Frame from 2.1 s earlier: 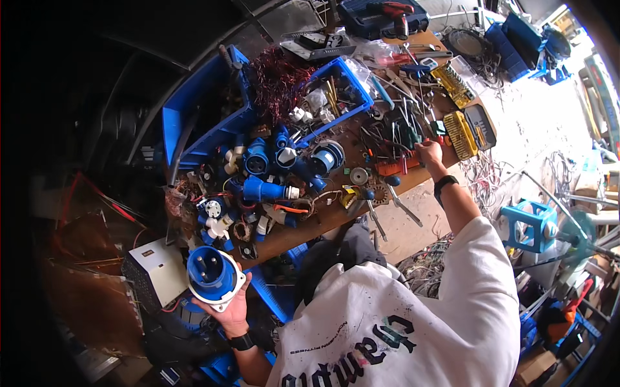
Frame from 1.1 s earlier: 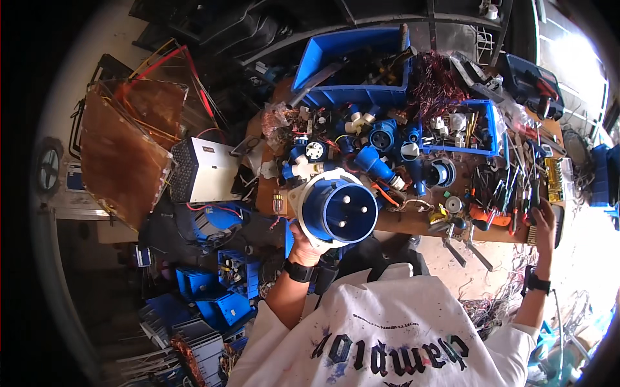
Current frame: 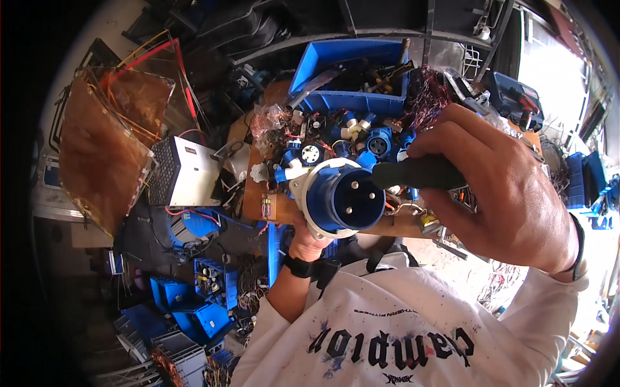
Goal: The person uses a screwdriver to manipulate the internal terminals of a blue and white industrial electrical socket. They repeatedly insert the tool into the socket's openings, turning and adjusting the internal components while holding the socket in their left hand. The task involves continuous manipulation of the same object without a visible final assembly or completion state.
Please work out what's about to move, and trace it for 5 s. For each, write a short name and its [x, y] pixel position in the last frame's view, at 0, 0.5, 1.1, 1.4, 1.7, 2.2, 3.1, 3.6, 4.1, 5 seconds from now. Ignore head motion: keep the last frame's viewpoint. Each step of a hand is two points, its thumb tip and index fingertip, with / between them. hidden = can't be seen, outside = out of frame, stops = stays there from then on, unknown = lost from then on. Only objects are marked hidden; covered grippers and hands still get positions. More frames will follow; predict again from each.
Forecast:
blue and white industrial socket: [338, 198] [336, 203] [329, 201] [312, 196] [275, 181] [251, 172] [257, 188] [257, 192] [253, 192] [244, 194]
dark green-handled screwdriver: [412, 174] [412, 187] [376, 166] [324, 169] [273, 131] [194, 140] [193, 142] [189, 155] [178, 171] [173, 179]
left hand: [286, 207]/[332, 169] [285, 211]/[329, 174] [276, 212]/[319, 177] [257, 202]/[308, 168] [229, 195]/[277, 157] [211, 183]/[256, 152] [220, 200]/[256, 168] [224, 203]/[253, 172] [217, 202]/[239, 174] [208, 204]/[246, 171]
right hand: [445, 188]/[429, 157] [445, 198]/[427, 169] [385, 183]/[383, 146] [339, 184]/[328, 157] [273, 151]/[264, 110] [185, 156]/[190, 120] [197, 166]/[188, 130] [198, 172]/[178, 143] [189, 195]/[167, 164] [192, 180]/[157, 164]

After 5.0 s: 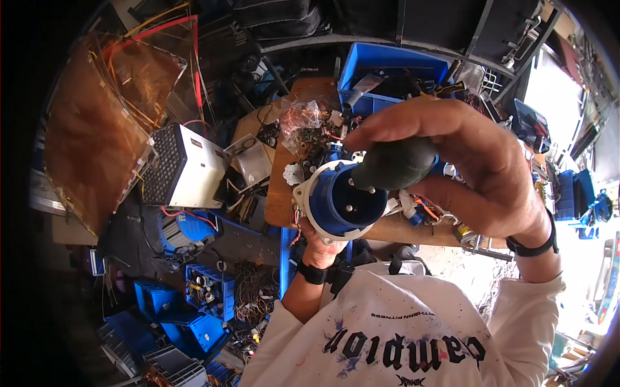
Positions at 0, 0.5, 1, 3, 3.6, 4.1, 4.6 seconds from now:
blue and white industrial socket: [341, 199] [341, 201] [346, 201] [352, 206] [353, 203] stops
dark green-handled screwdriver: [391, 165] [395, 156] [410, 156] [438, 156] [440, 156] [443, 147] [440, 160]
left hand: [292, 210]/[332, 170] [291, 207]/[334, 175] [302, 216]/[331, 176] [312, 229]/[354, 177] [309, 215]/[344, 176] [301, 217]/[343, 173] [313, 212]/[347, 173]
right hand: [417, 174]/[379, 127] [414, 172]/[387, 99] [428, 178]/[396, 103] [439, 179]/[444, 75] [441, 185]/[448, 80] [438, 177]/[442, 79] [440, 176]/[438, 88]

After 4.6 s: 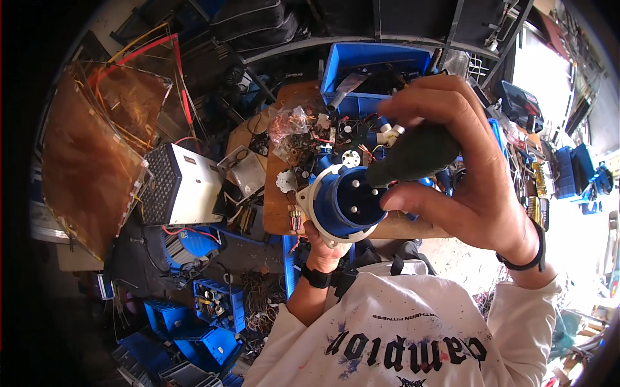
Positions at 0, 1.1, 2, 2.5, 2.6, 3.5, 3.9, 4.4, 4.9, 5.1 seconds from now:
blue and white industrial socket: [343, 203] [343, 197] [349, 197] [349, 199] [349, 199] [352, 186] [400, 149] [463, 131] [457, 117] [454, 119]
dark green-handled screwdriver: [411, 157] [404, 134] [410, 133] [408, 145] [411, 141] [490, 144] [565, 162] [590, 192] [583, 183] [582, 180]
left hand: [300, 219]/[333, 176] [300, 218]/[340, 170] [304, 217]/[340, 171] [304, 218]/[341, 173] [305, 219]/[339, 173] [320, 208]/[334, 174] [402, 159]/[379, 123] [462, 150]/[460, 105] [453, 138]/[462, 95] [450, 141]/[461, 97]
right hand: [416, 173]/[396, 81] [414, 163]/[397, 70] [412, 165]/[402, 60] [423, 173]/[395, 78] [418, 173]/[393, 83] [518, 171]/[544, 90] [580, 175]/[595, 140] [593, 204]/[606, 182] [585, 191]/[595, 171] [583, 187]/[593, 168]

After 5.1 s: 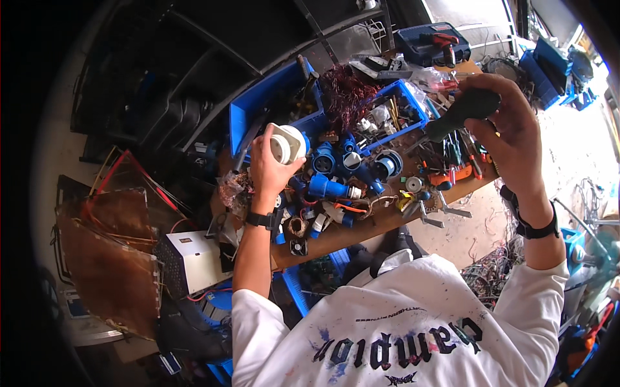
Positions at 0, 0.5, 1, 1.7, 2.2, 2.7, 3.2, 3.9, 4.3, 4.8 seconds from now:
blue and white industrial socket: [287, 145] [284, 150] [289, 206] [299, 208] [309, 218] [309, 218] [306, 217] [304, 216] [293, 223] [273, 242]
dark green-handled screwdriver: [455, 116] [458, 123] [455, 124] [435, 165] [347, 222] [345, 222] [349, 224] [331, 204] [280, 225] [192, 261]
left hand: [302, 163]/[277, 125] [277, 153]/[266, 143] [247, 204]/[281, 166] [256, 230]/[286, 173] [266, 246]/[292, 177] [262, 224]/[291, 179] [266, 243]/[291, 178] [261, 249]/[291, 185] [255, 245]/[287, 197] [248, 253]/[273, 217]
right hand: [469, 125]/[468, 81] [472, 128]/[474, 86] [495, 124]/[497, 74] [508, 210]/[550, 66] [391, 258]/[361, 192] [381, 248]/[345, 195] [366, 262]/[357, 190] [351, 246]/[332, 157] [310, 239]/[275, 216] [189, 284]/[198, 249]

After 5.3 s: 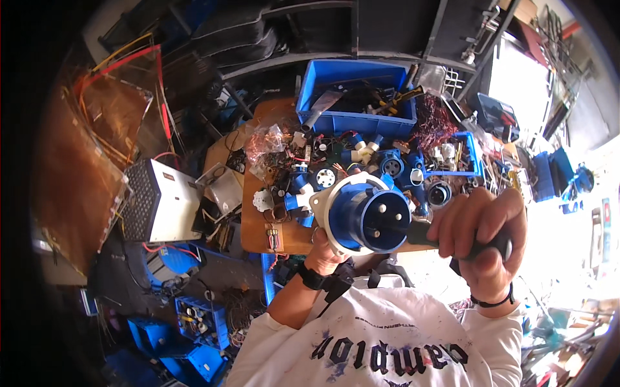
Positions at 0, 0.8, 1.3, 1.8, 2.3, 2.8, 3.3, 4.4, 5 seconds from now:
blue and white industrial socket: [361, 215] [377, 213] [375, 212] [372, 208] [366, 207] [363, 223] [338, 219] [322, 218] [325, 218]
dark green-handled screwdriver: [446, 237] [451, 251] [444, 245] [440, 243] [428, 234] [443, 256] [440, 271] [427, 273] [427, 258]
left hand: [319, 214]/[356, 186] [332, 219]/[375, 186] [337, 226]/[371, 189] [340, 220]/[373, 185] [332, 223]/[371, 184] [325, 239]/[365, 188] [289, 216]/[329, 187] [276, 222]/[311, 197] [278, 223]/[311, 199]
right hand: [484, 270]/[486, 227] [489, 260]/[489, 237] [462, 256]/[464, 238] [472, 228]/[468, 231] [465, 215]/[461, 219] [440, 270]/[470, 234] [409, 325]/[470, 256] [429, 310]/[438, 282] [428, 302]/[444, 255]

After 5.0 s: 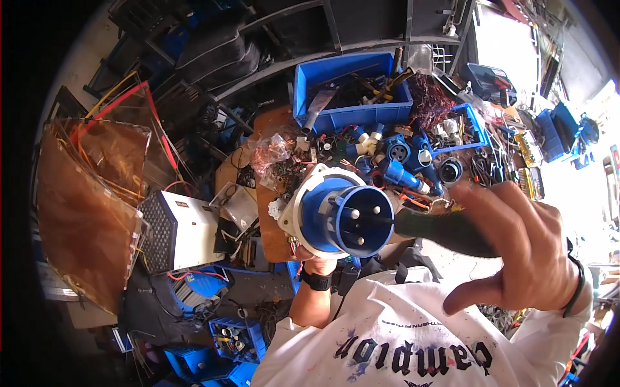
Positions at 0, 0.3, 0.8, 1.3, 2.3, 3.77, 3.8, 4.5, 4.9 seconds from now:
left hand: [292, 227]/[322, 198] [293, 228]/[321, 200] [296, 227]/[323, 201] [296, 228]/[323, 202] [295, 226]/[320, 203] [315, 234]/[335, 214] stops
right hand: [451, 276]/[456, 221] [457, 259]/[439, 255] [453, 268]/[451, 245] [458, 259]/[450, 248] [459, 258]/[457, 203] [443, 277]/[492, 181] [445, 276]/[490, 185] [458, 288]/[500, 202] [463, 268]/[498, 165]

